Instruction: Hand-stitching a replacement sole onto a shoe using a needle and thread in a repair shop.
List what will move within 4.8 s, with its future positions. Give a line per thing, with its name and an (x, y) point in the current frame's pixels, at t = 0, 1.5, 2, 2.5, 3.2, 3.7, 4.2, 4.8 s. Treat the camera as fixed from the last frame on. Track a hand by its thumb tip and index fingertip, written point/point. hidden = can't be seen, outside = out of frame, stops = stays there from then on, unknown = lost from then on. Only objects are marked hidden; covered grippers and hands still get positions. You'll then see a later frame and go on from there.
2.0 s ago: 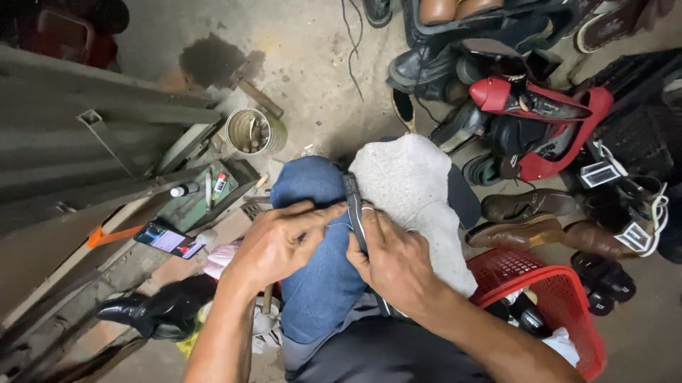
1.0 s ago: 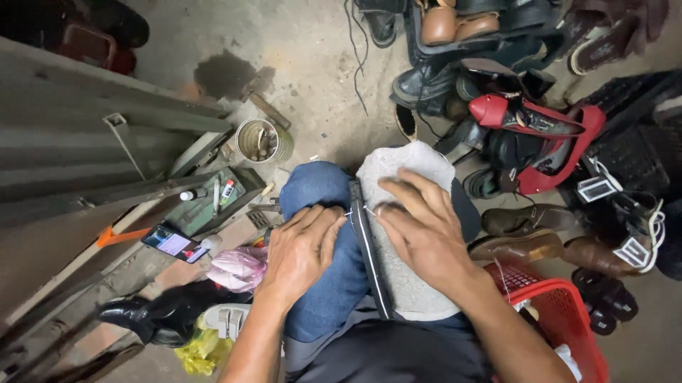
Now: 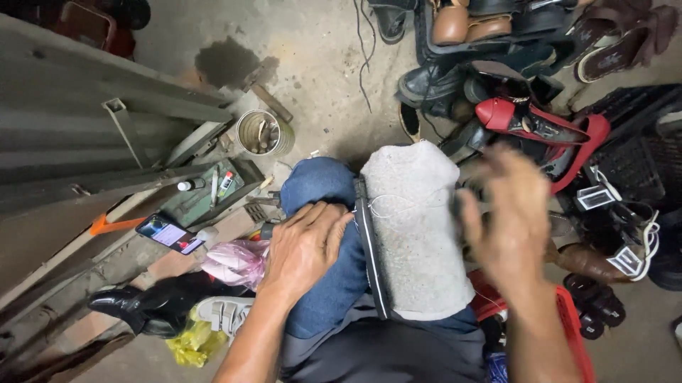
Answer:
black shoe sole with white stitching: (372, 249) (372, 249) (372, 249) (380, 244) (385, 264) (378, 273) (378, 273) (382, 282)
stitching awl: (337, 217) (280, 244) (304, 241) (342, 272) (323, 259) (320, 261) (318, 263) (342, 261)
white thread: (384, 204) (334, 220) (343, 217) (358, 229) (356, 225) (368, 215) (342, 227) (390, 237)
left hand: (348, 214)/(345, 220) (312, 247)/(280, 254) (326, 236)/(328, 219) (358, 271)/(358, 272) (348, 267)/(344, 262) (187, 328)/(176, 344) (338, 251)/(322, 211) (354, 258)/(359, 234)
right hand: (463, 187)/(468, 178) (397, 237)/(391, 247) (364, 283)/(374, 216) (379, 242)/(392, 200) (379, 255)/(393, 218) (560, 192)/(549, 192) (384, 256)/(388, 224) (372, 271)/(393, 232)

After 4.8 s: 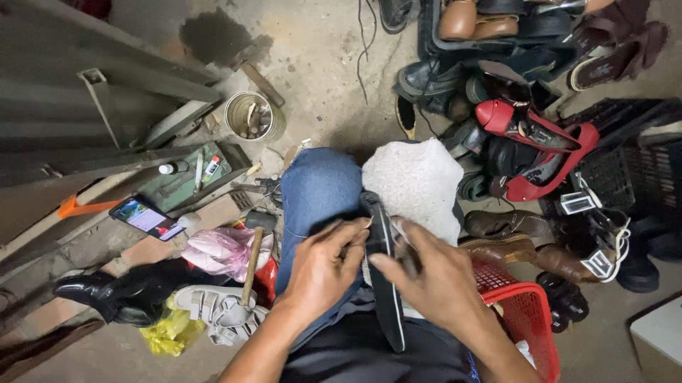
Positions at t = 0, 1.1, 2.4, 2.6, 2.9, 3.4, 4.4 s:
black shoe sole with white stitching: (384, 271) (388, 257) stops
stitching awl: (346, 249) (329, 242) (353, 213) (348, 214) (270, 244) (295, 245) (346, 231)
white thread: (396, 227) (367, 218) (380, 205) (384, 210) (340, 222) (345, 211) (359, 208)
left hand: (359, 246)/(366, 222) (333, 247)/(357, 222) (363, 217)/(358, 221) (365, 222)/(350, 223) (305, 247)/(265, 239) (320, 238)/(318, 249) (361, 225)/(360, 218)
right hand: (377, 261)/(399, 221) (385, 245)/(393, 226) (397, 217)/(387, 207) (403, 225)/(392, 195) (400, 224)/(397, 202) (435, 273)/(437, 274) (381, 254)/(385, 224)

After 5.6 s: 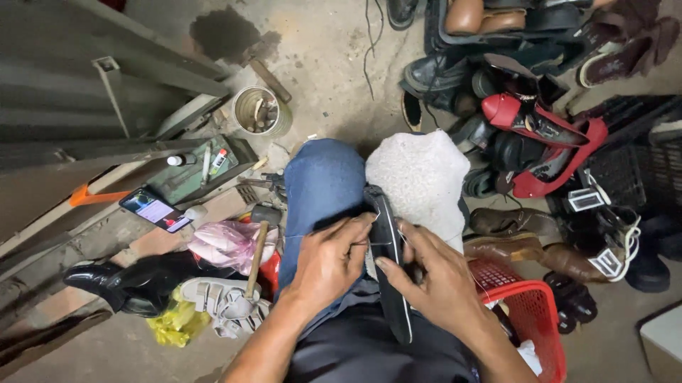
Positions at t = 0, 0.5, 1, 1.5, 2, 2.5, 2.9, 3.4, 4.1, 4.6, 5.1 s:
stitching awl: (354, 245) (355, 224) (369, 226) (344, 228) (352, 217) (355, 216) (346, 220) (298, 251) (343, 265) (360, 229) (197, 270)
white thread: (372, 216) (377, 213) (365, 215) (365, 215) (392, 209) (391, 217) (385, 216) (346, 222) (367, 223) (378, 209) (363, 216)
left hand: (361, 240)/(372, 218) (357, 239)/(364, 217) (357, 253)/(372, 224) (334, 241)/(361, 217) (350, 226)/(354, 213) (367, 224)/(357, 216) (360, 227)/(342, 222) (323, 250)/(309, 260) (360, 263)/(361, 259) (366, 215)/(362, 199) (225, 269)/(219, 266)
right hand: (385, 265)/(399, 223) (404, 255)/(407, 225) (401, 253)/(404, 225) (382, 251)/(396, 221) (483, 196)/(503, 185) (417, 255)/(405, 248) (400, 230)/(392, 200) (423, 273)/(406, 268) (384, 257)/(396, 214) (393, 256)/(394, 214) (482, 210)/(477, 218)

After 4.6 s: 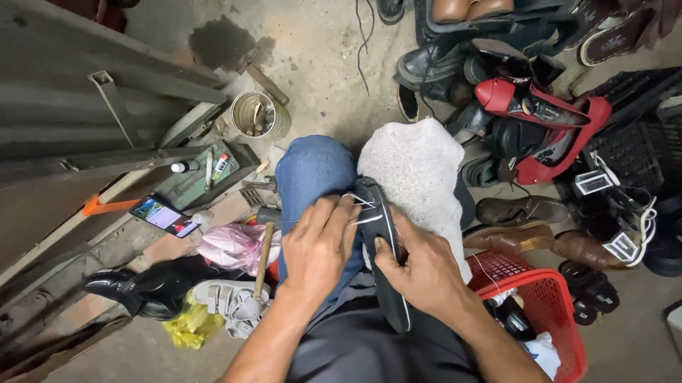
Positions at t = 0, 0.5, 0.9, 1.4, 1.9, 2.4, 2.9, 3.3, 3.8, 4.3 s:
stitching awl: (348, 224) (199, 272) (254, 263) (349, 249) (359, 223) (374, 222) (345, 233) (333, 231) (340, 219) (341, 217)
white thread: (361, 203) (354, 211) (347, 212) (361, 217) (371, 203) (371, 203) (371, 203) (380, 202) (390, 200) (377, 206)
left hand: (354, 211)/(348, 194) (226, 270)/(220, 268) (218, 264)/(207, 249) (354, 245)/(364, 218) (356, 241)/(363, 220) (363, 248)/(377, 219) (342, 251)/(360, 226) (338, 239)/(358, 217) (333, 227)/(353, 220) (350, 220)/(351, 216)
right hand: (384, 250)/(384, 208) (473, 201)/(469, 209) (461, 218)/(453, 229) (378, 258)/(387, 227) (407, 246)/(410, 218) (404, 246)/(407, 216) (389, 247)/(402, 220) (371, 245)/(382, 219) (469, 180)/(481, 163) (402, 243)/(386, 244)

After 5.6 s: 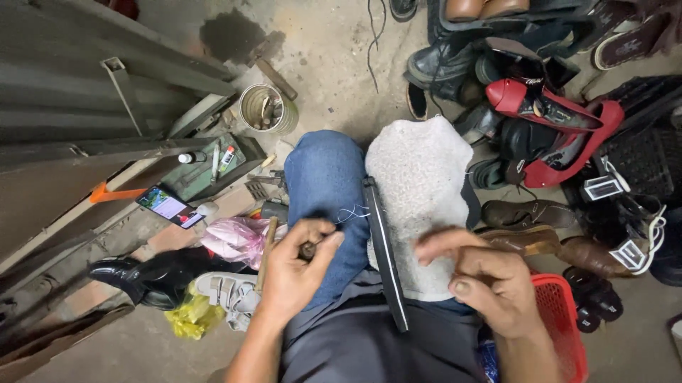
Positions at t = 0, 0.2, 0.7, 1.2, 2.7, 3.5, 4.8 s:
stitching awl: (309, 249) (328, 230) (348, 227) (222, 266) (367, 223) (372, 228) (355, 222)
left hand: (338, 241)/(332, 236) (342, 228)/(335, 183) (353, 219)/(347, 206) (243, 259)/(242, 252) (361, 249)/(367, 220) (360, 259)/(373, 226) (358, 233)/(368, 210)
right hand: (452, 289)/(472, 298) (383, 288)/(398, 210) (391, 266)/(400, 214) (444, 253)/(432, 237) (402, 250)/(405, 220) (403, 250)/(402, 220) (379, 253)/(395, 217)

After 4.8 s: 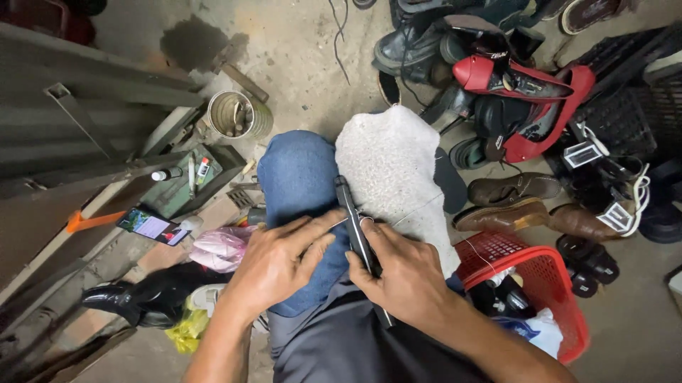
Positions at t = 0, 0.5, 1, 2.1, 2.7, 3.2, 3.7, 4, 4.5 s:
stitching awl: (324, 229) (327, 226) (319, 225) (326, 224) (331, 220) (327, 223) (325, 222) (325, 222) (276, 250)
white thread: (405, 215) (405, 215) (405, 215) (405, 215) (358, 212) (351, 215) (354, 224) (356, 211) (319, 225)
left hand: (328, 240)/(337, 214) (338, 230)/(324, 230) (317, 231)/(317, 229) (326, 235)/(333, 208) (325, 231)/(332, 215) (335, 233)/(326, 217) (338, 233)/(334, 219) (338, 233)/(333, 220) (317, 253)/(281, 254)
right hand: (354, 257)/(366, 219) (353, 255)/(365, 218) (355, 252)/(364, 218) (353, 251)/(365, 219) (459, 172)/(479, 150) (383, 261)/(373, 255) (362, 233)/(361, 229) (368, 214)/(362, 213) (372, 224)/(355, 208)

